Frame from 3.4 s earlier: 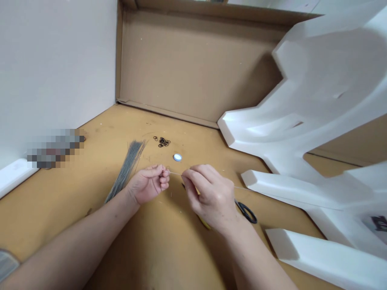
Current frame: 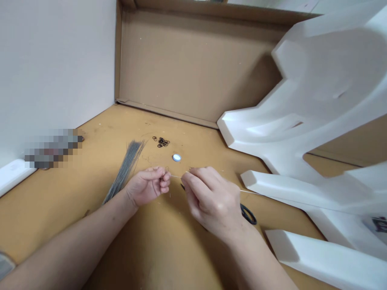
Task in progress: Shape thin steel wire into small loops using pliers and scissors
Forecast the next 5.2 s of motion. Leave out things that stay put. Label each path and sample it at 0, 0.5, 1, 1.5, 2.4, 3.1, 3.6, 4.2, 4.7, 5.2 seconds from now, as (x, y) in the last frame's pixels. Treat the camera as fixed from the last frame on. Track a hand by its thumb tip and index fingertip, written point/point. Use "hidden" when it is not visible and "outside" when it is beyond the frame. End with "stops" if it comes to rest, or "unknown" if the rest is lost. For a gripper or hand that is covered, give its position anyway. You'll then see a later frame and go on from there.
left hand: (166, 170)/(162, 174) (166, 171)/(161, 175) (166, 171)/(161, 175) (166, 172)/(160, 175) (169, 164)/(163, 170) (164, 162)/(161, 168) (164, 165)/(159, 171) (164, 168)/(160, 172) (164, 169)/(159, 173) (161, 169)/(158, 174)

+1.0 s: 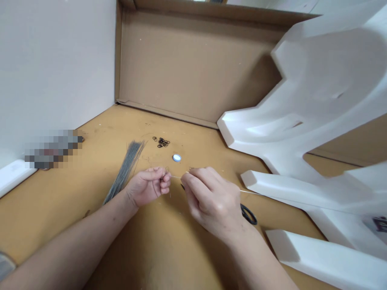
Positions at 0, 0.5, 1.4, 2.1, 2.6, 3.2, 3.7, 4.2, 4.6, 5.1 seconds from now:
left hand: (166, 171)/(161, 175) (166, 173)/(160, 175) (169, 164)/(163, 171) (164, 162)/(161, 169) (164, 165)/(159, 172) (164, 168)/(159, 172) (163, 169)/(159, 173) (160, 170)/(157, 175) (161, 169)/(156, 175) (164, 167)/(160, 172)

